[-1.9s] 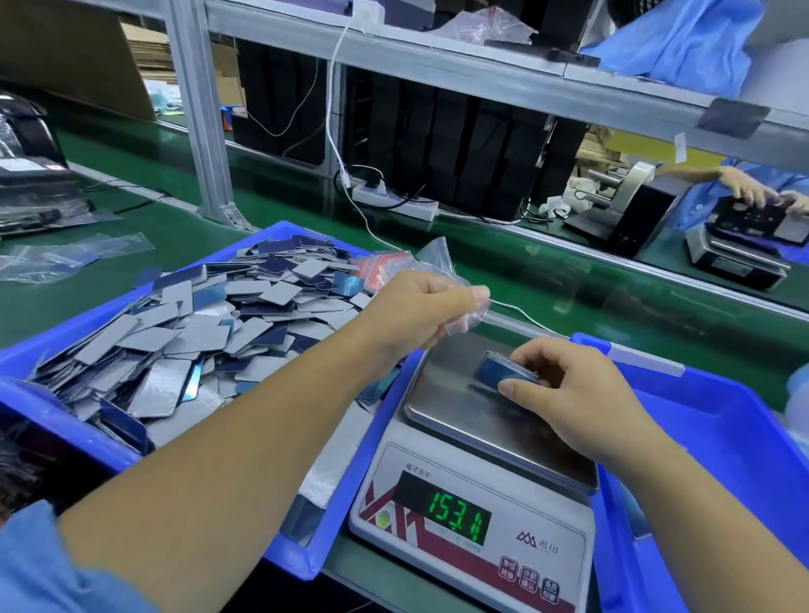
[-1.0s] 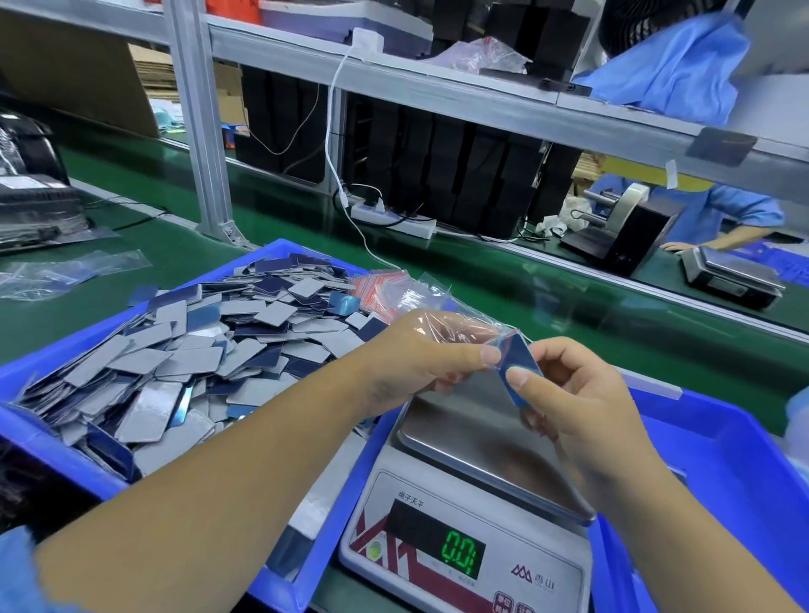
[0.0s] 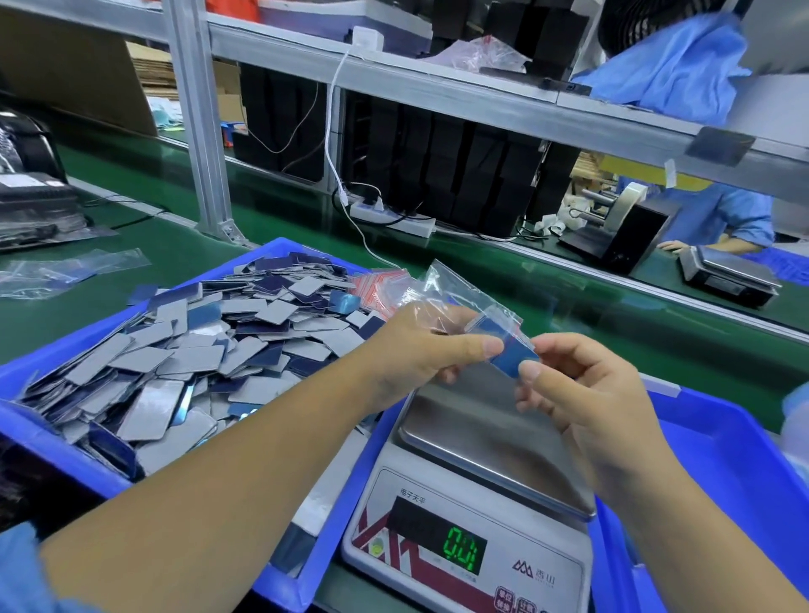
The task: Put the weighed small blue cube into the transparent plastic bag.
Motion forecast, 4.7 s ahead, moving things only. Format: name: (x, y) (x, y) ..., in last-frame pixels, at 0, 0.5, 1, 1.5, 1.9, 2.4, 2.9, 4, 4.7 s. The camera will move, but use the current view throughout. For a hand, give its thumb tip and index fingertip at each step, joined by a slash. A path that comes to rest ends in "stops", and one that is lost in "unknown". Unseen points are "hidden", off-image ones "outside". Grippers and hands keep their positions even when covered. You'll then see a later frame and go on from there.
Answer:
stack of small blue plates: (504, 346) (489, 335) (482, 351) (496, 360) (495, 393) (498, 398) (496, 409) stops
small transparent zip bag: (473, 312) (483, 320) (489, 346) (498, 354) (496, 383) (500, 387) (497, 401) stops
left hand: (504, 349)/(498, 352) (516, 365)/(499, 348) (514, 379)/(528, 354) (488, 366)/(503, 345) (504, 354)/(504, 353) (501, 361)/(496, 361) (499, 374)/(495, 376) (508, 371)/(505, 370) (497, 371)/(498, 371)
right hand: (525, 373)/(525, 351) (513, 370)/(515, 361) (527, 350)/(522, 370) (521, 371)/(525, 374) (521, 373)/(523, 366) (530, 370)/(559, 352) (512, 375)/(532, 364) (509, 378)/(534, 370) (503, 379)/(515, 374)

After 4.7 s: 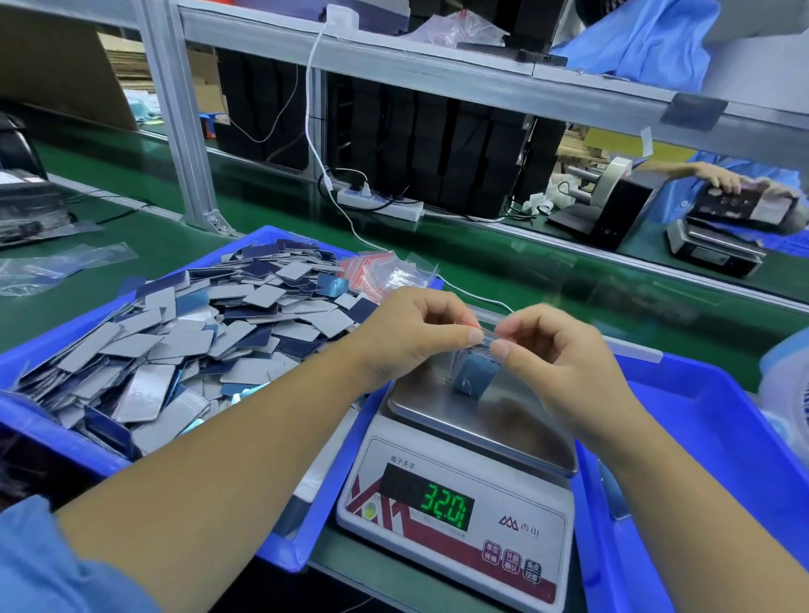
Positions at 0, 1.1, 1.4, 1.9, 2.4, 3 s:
stack of small blue plates: (475, 373) (495, 378) stops
small transparent zip bag: (475, 365) (494, 369) (487, 374) stops
left hand: (479, 340)/(479, 338) (480, 330)/(479, 334) (461, 317)/(469, 316) (455, 306)/(464, 315) (457, 313)/(465, 321) (461, 332)/(466, 345)
right hand: (485, 347)/(496, 341) (508, 338)/(516, 351) (507, 351)/(517, 372) (511, 344)/(513, 363) (495, 349)/(501, 354) (482, 401)/(482, 355)

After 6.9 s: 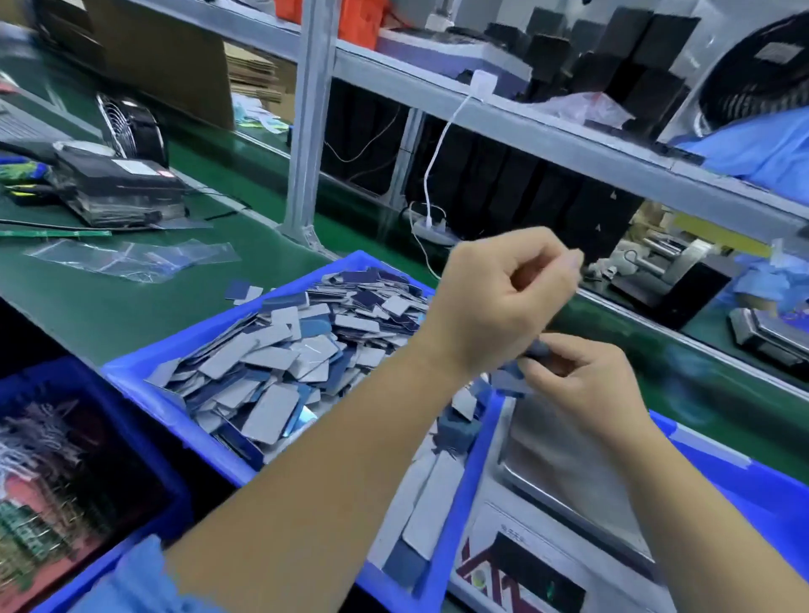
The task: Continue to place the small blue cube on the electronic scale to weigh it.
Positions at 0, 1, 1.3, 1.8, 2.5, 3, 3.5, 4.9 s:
bunch of small blue and grey plates: (521, 369) (686, 518) (686, 518) (686, 518) (686, 518) (686, 518) (686, 518) (614, 473)
left hand: (562, 261)/(549, 293) (459, 428)/(500, 398) (452, 408)/(489, 403) (465, 382)/(479, 367) (496, 320)/(493, 322) (600, 437)/(609, 438) (573, 419)/(601, 404) (596, 458)/(574, 422)
right hand: (523, 367)/(512, 360) (635, 455)/(617, 455) (625, 451)/(617, 456) (632, 449)/(630, 462) (643, 446)/(631, 455) (678, 429)/(672, 438) (659, 437)/(652, 446) (610, 475)/(607, 445)

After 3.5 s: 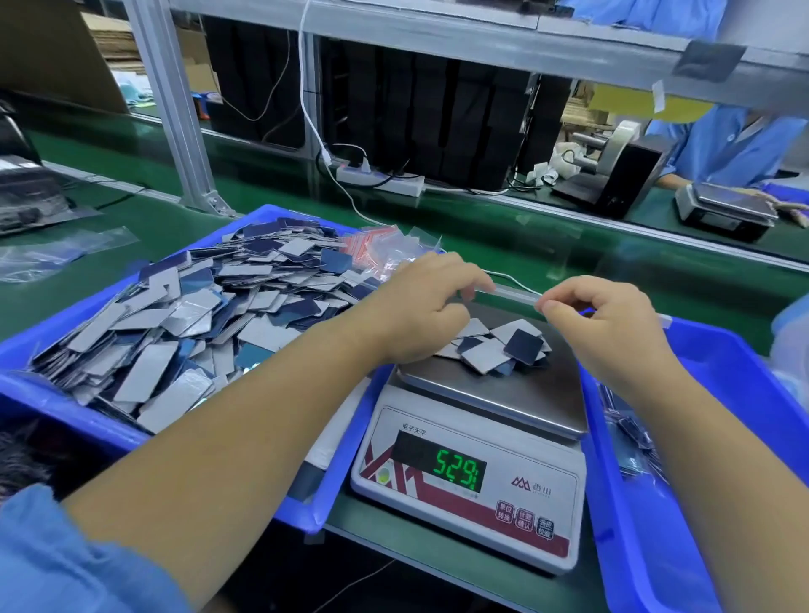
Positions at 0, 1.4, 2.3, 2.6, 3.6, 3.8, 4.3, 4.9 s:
single small grey plate: hidden (465, 324) (435, 290) hidden hidden hidden hidden hidden
left hand: (452, 305)/(490, 288) (490, 340)/(476, 314) (423, 273)/(434, 277) (358, 280)/(360, 278) (483, 354)/(467, 321) (485, 373)/(474, 326) (487, 379)/(448, 338) (486, 380)/(467, 331)
right hand: (549, 306)/(536, 315) (507, 353)/(502, 326) (516, 331)/(514, 317) (525, 329)/(525, 322) (519, 363)/(530, 338) (516, 367)/(537, 342) (511, 358)/(541, 331) (506, 363)/(515, 341)

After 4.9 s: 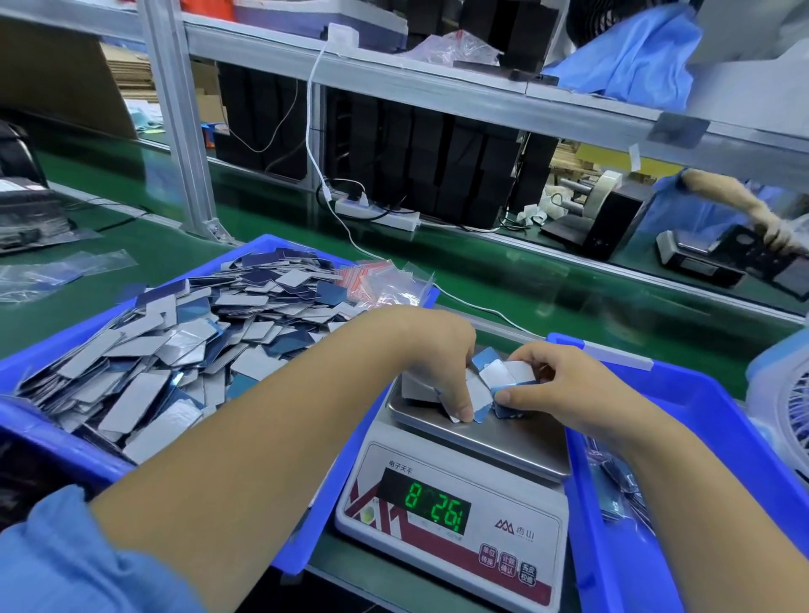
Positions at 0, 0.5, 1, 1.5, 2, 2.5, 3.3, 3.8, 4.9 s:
bunch of small blue and grey plates: (487, 384) (493, 379) (532, 339) (491, 361) (497, 361) (497, 361) (497, 375) (498, 376) (509, 371)
left hand: (472, 418)/(456, 368) (472, 410)/(471, 371) (472, 354)/(479, 338) (466, 370)/(502, 341) (481, 383)/(511, 311) (473, 373)/(508, 311) (476, 368)/(497, 348) (471, 380)/(486, 335) (488, 384)/(527, 319)
right hand: (493, 402)/(502, 380) (496, 390)/(503, 362) (541, 341)/(551, 333) (489, 366)/(490, 348) (482, 382)/(469, 325) (485, 379)/(480, 332) (559, 331)/(557, 328) (522, 360)/(512, 354) (487, 383)/(468, 352)

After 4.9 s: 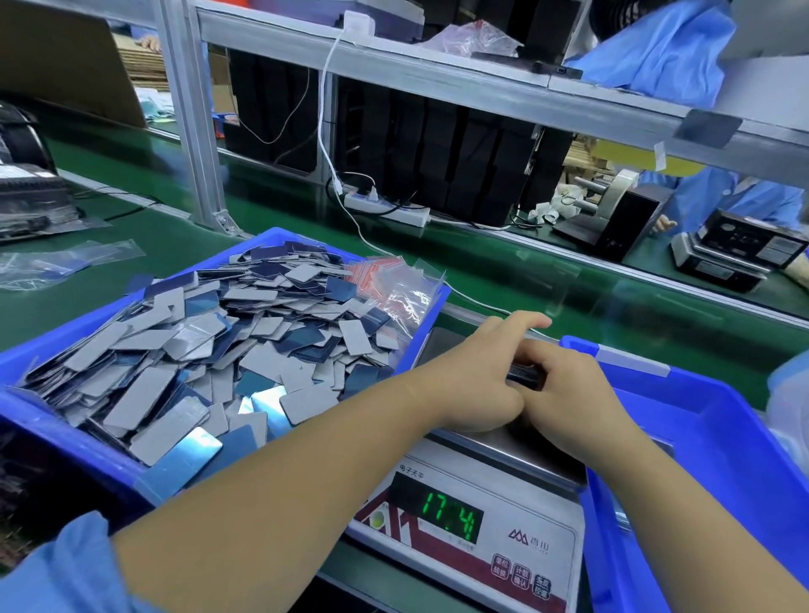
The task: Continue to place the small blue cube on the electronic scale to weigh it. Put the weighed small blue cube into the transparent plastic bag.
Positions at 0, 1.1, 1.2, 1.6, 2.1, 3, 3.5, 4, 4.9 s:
bunch of small blue and grey plates: (525, 375) (520, 367) (512, 376) (508, 384) (523, 344) (534, 330) (506, 382) (511, 364) (531, 329)
small transparent zip bag: hidden hidden hidden hidden (484, 272) (493, 306) (459, 283) (457, 275) (483, 296)
left hand: (502, 388)/(544, 322) (480, 339)/(519, 298) (434, 303)/(460, 276) (390, 345)/(383, 342) (461, 301)/(471, 290) (515, 347)/(514, 353) (489, 317)/(470, 329) (488, 283)/(466, 313) (511, 324)/(523, 316)
right hand: (502, 387)/(482, 354) (508, 378)/(504, 370) (504, 385)/(501, 374) (501, 391)/(491, 374) (511, 355)/(505, 344) (524, 343)/(519, 319) (500, 394)/(496, 382) (501, 375)/(502, 364) (519, 348)/(519, 318)

